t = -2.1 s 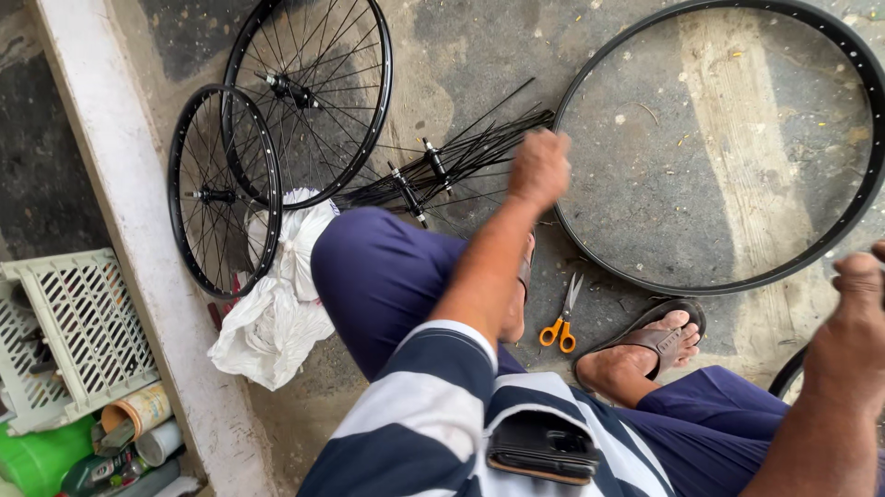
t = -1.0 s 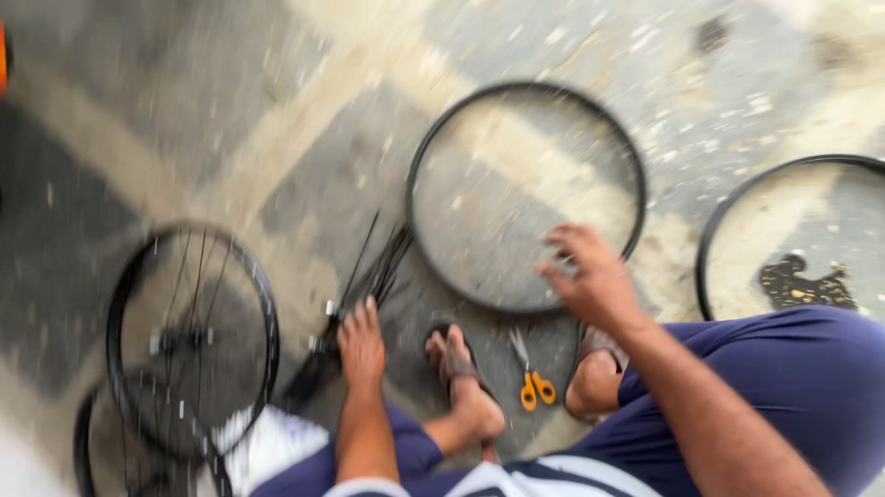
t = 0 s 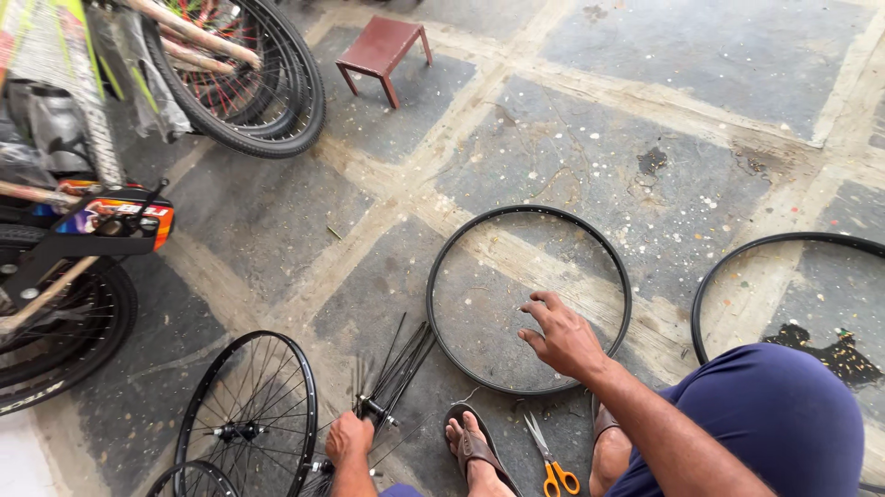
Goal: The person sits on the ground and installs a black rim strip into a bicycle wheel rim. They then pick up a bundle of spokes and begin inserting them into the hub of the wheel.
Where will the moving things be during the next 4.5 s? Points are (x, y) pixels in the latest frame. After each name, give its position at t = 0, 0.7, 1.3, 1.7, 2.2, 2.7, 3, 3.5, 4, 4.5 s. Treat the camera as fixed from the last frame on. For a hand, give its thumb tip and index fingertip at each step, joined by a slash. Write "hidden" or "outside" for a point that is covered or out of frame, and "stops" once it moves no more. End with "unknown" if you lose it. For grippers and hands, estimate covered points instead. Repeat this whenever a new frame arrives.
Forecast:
black wheel hub with loose spokes: (375, 410) (370, 363) (488, 353) (477, 384) (484, 392) (473, 383) (471, 383) (466, 377) (454, 371) (454, 378)
left hand: (363, 415)/(355, 421) (320, 302)/(334, 328) (450, 303)/(460, 328) (453, 324)/(453, 349) (483, 341)/(464, 346) (443, 326)/(444, 355) (438, 325)/(436, 358) (419, 324)/(433, 353) (400, 318)/(422, 340) (420, 319)/(434, 346)
right hand: (521, 333)/(525, 308) (520, 357)/(518, 327) (520, 343)/(511, 328) (507, 325)/(507, 313) (480, 373)/(473, 355) (487, 377)/(484, 363) (492, 374)/(487, 363) (498, 360)/(491, 357) (498, 395)/(503, 384) (491, 398)/(472, 390)

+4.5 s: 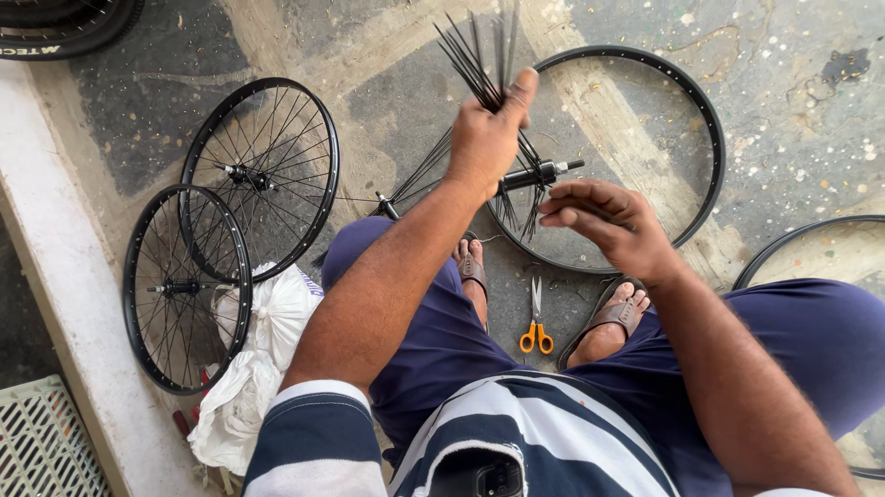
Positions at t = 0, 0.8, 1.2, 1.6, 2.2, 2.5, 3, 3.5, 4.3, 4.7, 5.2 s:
black wheel hub with loose spokes: (528, 177) (555, 188) (532, 183) (538, 186) (558, 212) (587, 198) (601, 169) (578, 171) (595, 162) (591, 154) (582, 173)
left hand: (533, 83)/(525, 130) (567, 112)/(541, 153) (497, 64)/(496, 122) (476, 47)/(488, 110) (650, 53)/(603, 107) outside/(641, 60) (611, 1)/(606, 51) (584, 54)/(564, 116) (598, 56)/(578, 117) (598, 57)/(577, 113) (659, 147)/(632, 135)
right hand: (570, 211)/(551, 194) (581, 179)/(580, 169) (587, 189)/(586, 175) (562, 213)/(562, 200) (527, 263)/(545, 174) (542, 257)/(542, 204) (564, 235)/(564, 243) (558, 237)/(574, 206) (574, 203)/(573, 191) (580, 206)/(578, 192) (690, 148)/(685, 136)

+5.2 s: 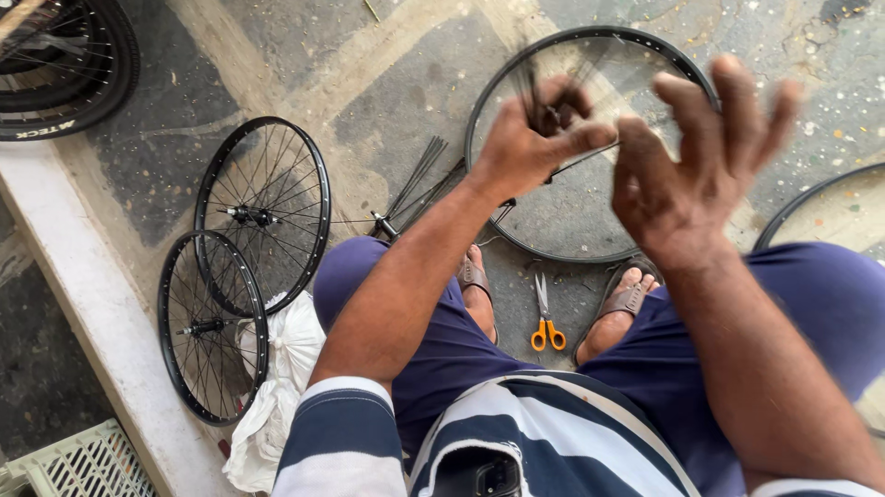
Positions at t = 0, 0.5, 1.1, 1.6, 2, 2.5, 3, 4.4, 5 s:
black wheel hub with loose spokes: (532, 173) (557, 203) (551, 164) (552, 148) (528, 150) (538, 185) (572, 188) (532, 106) (552, 131)
left hand: (598, 137)/(577, 126) (601, 73)/(593, 118) outside/(550, 26) outside/(529, 25) outside/(511, 20) (598, 61)/(576, 86) (636, 35)/(605, 86) outside outside/(512, 21)
right hand: (633, 130)/(626, 120) (651, 125)/(581, 113) (578, 214)/(534, 184) (542, 233)/(537, 199) (552, 216)/(550, 189) (649, 126)/(676, 85) (638, 122)/(574, 111) (568, 222)/(569, 218) (582, 173)/(617, 162)

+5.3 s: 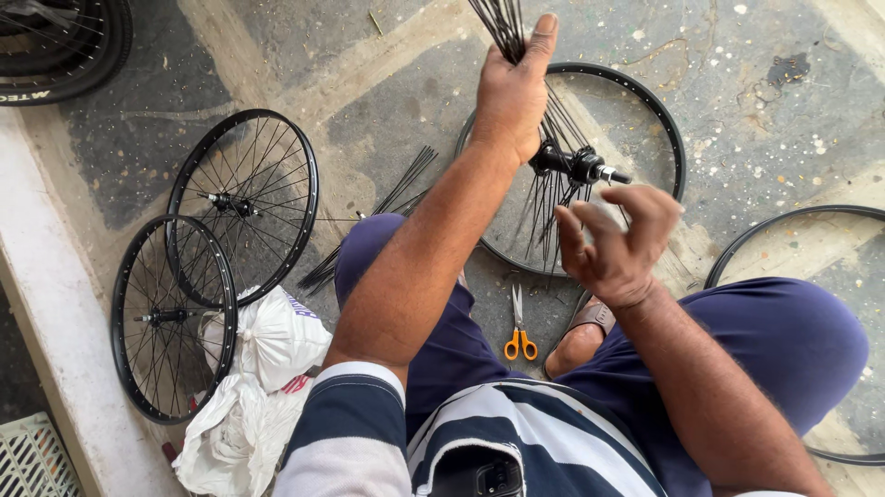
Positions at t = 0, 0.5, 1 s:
black wheel hub with loose spokes: (568, 163) (603, 170) (589, 185)
left hand: (547, 24)/(542, 60) (599, 56)/(575, 103) (598, 61)/(589, 109)
right hand: (560, 206)/(576, 205) (574, 174)/(578, 162) (590, 177)/(587, 166)

